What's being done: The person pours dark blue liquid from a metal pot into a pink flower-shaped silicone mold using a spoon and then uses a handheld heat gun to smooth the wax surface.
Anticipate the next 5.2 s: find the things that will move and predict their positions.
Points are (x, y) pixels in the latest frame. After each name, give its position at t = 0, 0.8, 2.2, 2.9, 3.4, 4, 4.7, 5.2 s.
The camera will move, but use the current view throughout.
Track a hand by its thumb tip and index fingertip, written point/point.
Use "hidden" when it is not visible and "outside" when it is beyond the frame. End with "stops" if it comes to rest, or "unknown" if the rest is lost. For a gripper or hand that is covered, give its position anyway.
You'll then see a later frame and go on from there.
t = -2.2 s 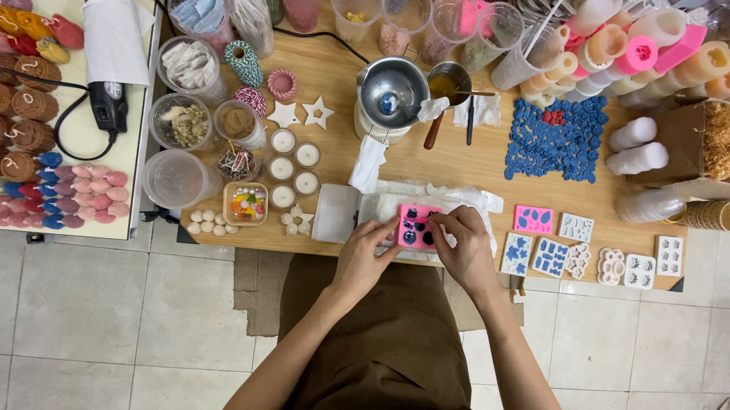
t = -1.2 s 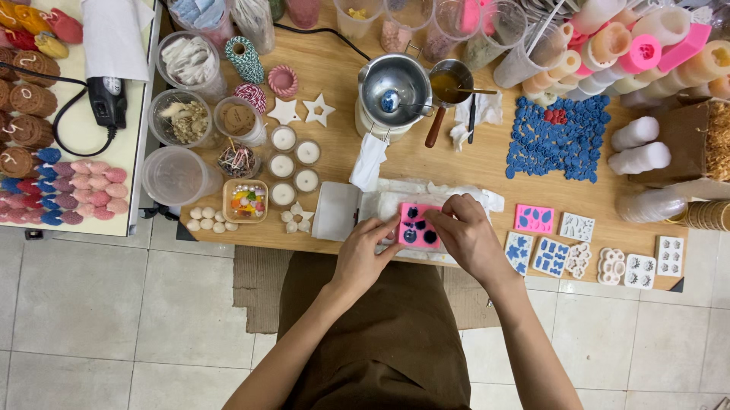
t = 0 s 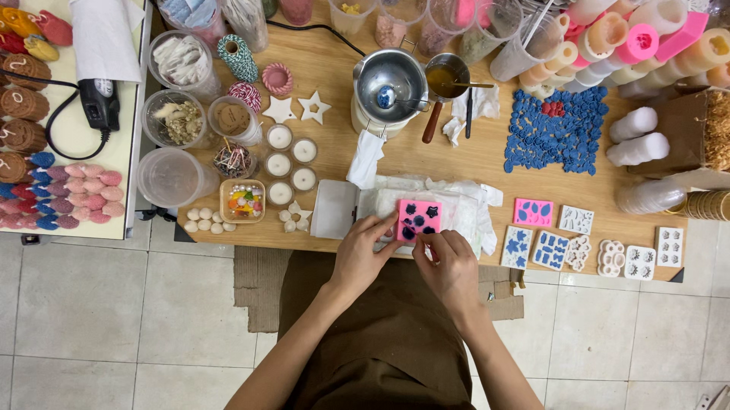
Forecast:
thin pink plastic tool: (421, 239) (424, 235) (421, 230) (423, 225) (472, 210) (511, 199) (455, 119) (479, 144)
left hand: (401, 243)/(398, 212) (400, 241)/(397, 211) (401, 241)/(399, 210) (400, 240)/(398, 210) (403, 244)/(400, 212) (377, 241)/(368, 222) (214, 214)/(211, 205) (31, 74)/outside
right hand: (419, 241)/(424, 240) (437, 244)/(435, 237) (436, 242)/(424, 228) (435, 237)/(429, 226) (428, 239)/(429, 236) (519, 205)/(519, 199) (461, 123)/(465, 121) (485, 131)/(497, 126)

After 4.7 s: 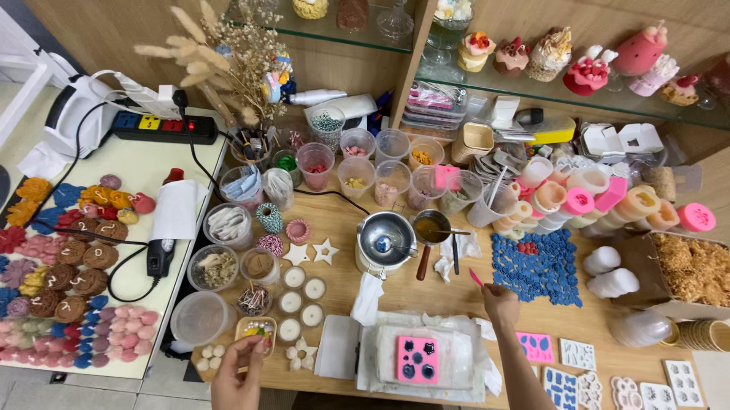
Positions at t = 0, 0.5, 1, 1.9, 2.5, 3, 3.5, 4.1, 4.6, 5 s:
black and white heat gun with red nozzle: (170, 224) (170, 224) (183, 209) (250, 298) (304, 281) (368, 254) (399, 220) (419, 214) (422, 225) (425, 227)
steel melting pot with paper-wrapped handle: (387, 238) (387, 238) (387, 238) (387, 238) (387, 238) (387, 238) (387, 238) (387, 238) (387, 238) (410, 241)
thin pink plastic tool: (477, 279) (506, 307) stops
left hand: (261, 346)/(260, 339) (184, 234)/(164, 228) (216, 213)/(185, 202) (276, 269)/(277, 241) (261, 305)/(247, 287) (336, 273)/(318, 257) (329, 298)/(320, 277) (397, 305)/(390, 276) (376, 285)/(377, 260) (356, 267)/(359, 246)
right hand: (482, 283)/(486, 281) (505, 291)/(516, 287) (478, 298)/(505, 280) (298, 241)/(271, 240) (358, 244)/(335, 245) (374, 251)/(348, 252) (390, 241)/(366, 241) (402, 240)/(381, 237) (406, 242)/(386, 243) (401, 244)/(382, 252)

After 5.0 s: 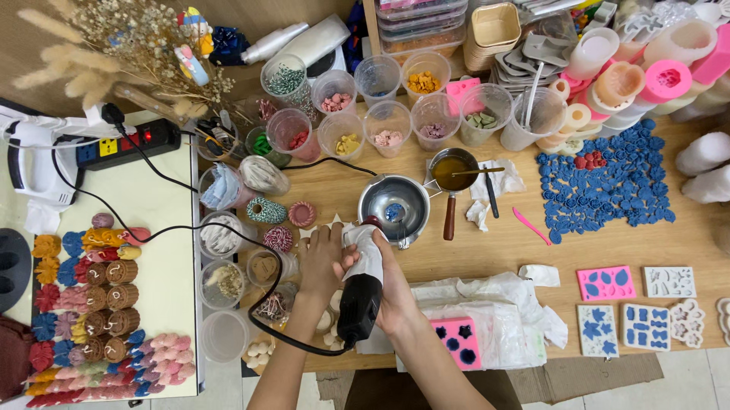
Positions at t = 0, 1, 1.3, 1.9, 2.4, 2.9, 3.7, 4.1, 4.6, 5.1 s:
black and white heat gun with red nozzle: (363, 277) (413, 246) (417, 258) (445, 342) (450, 331) (449, 331) (450, 335) (455, 340) (457, 328) (449, 323)
steel melting pot with paper-wrapped handle: (394, 207) (399, 209) (400, 208) (408, 207) stops
left hand: (344, 255)/(339, 231) (342, 239)/(335, 216) (354, 246)/(333, 219) (356, 250)/(338, 219) (347, 317)/(326, 282) outside outside outside (310, 369)/(321, 371) (315, 355)/(322, 356)
right hand: (377, 230)/(356, 249) (405, 217)/(401, 222) (403, 233)/(400, 237) (436, 293)/(421, 320) (442, 284)/(428, 309) (439, 287)/(425, 312) (441, 293)/(429, 317) (446, 296)/(431, 321) (450, 284)/(435, 311) (439, 277)/(427, 307)

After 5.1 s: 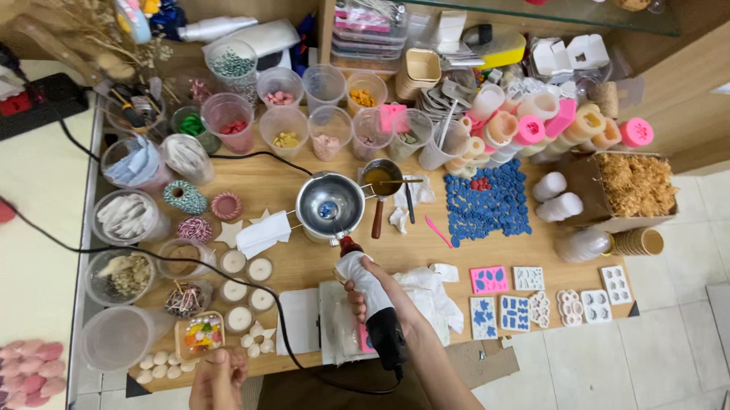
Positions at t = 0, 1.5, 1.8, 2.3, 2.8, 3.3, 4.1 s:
black and white heat gun with red nozzle: (373, 300) (376, 300) (382, 293) (380, 291) (384, 285) (384, 294) (381, 301)
left hand: (222, 358)/(230, 359) (237, 349)/(239, 351) (238, 351)/(241, 354) (239, 351)/(242, 353) (241, 355)/(243, 355) (244, 356)/(247, 357) (282, 255)/(269, 226)
right hand: (365, 258)/(353, 287) (367, 257)/(357, 286) (377, 252)/(364, 276) (373, 250)/(362, 277) (381, 245)/(367, 269) (378, 253)/(366, 280) (373, 256)/(362, 283)

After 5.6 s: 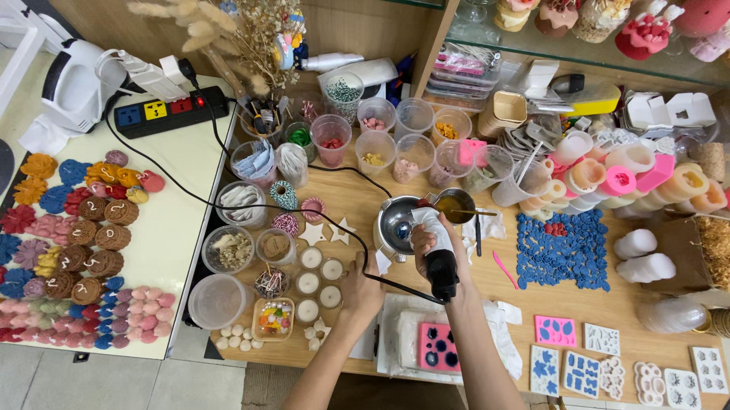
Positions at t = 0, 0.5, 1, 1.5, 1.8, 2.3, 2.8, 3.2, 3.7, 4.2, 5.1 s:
black and white heat gun with red nozzle: (436, 246) (424, 242) (429, 240) (454, 254) (454, 250) (462, 225) (460, 199) (457, 232) (458, 254) (460, 254) (450, 251)
left hand: (379, 281)/(372, 252) (381, 279)/(369, 249) (382, 281)/(372, 254) (400, 292)/(383, 260) (404, 296)/(383, 263) (409, 298)/(385, 267) (409, 297)/(386, 265) (403, 294)/(383, 262) (390, 292)/(374, 265) (386, 288)/(372, 275) (392, 277)/(375, 281)
right hand: (444, 213)/(426, 226) (431, 211)/(415, 224) (437, 211)/(420, 224) (463, 224)/(447, 234) (461, 219)/(444, 229) (466, 203)/(457, 205) (464, 174)/(448, 180) (455, 206)/(446, 211) (449, 218)/(437, 244) (447, 218)/(436, 245) (438, 217)/(426, 243)

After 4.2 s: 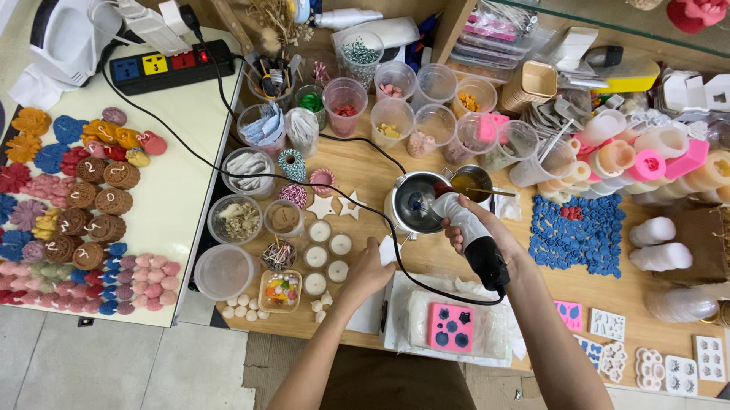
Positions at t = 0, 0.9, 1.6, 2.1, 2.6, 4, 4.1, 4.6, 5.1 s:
black and white heat gun with red nozzle: (471, 233) (462, 230) (461, 227) (453, 225) (440, 239) (426, 226) (428, 224) (427, 222) (436, 235)
left hand: (391, 262)/(377, 249) (398, 252)/(379, 255) (362, 221)/(363, 217) (363, 215)/(358, 213) (377, 241)/(373, 240) (405, 268)/(404, 265) stops
right hand: (461, 196)/(447, 222) (452, 193)/(438, 220) (449, 192)/(438, 216) (450, 198)/(435, 213) (445, 216)/(422, 227) (438, 204)/(414, 217) (440, 204)/(415, 217) (441, 202)/(416, 213) (449, 217)/(423, 224)

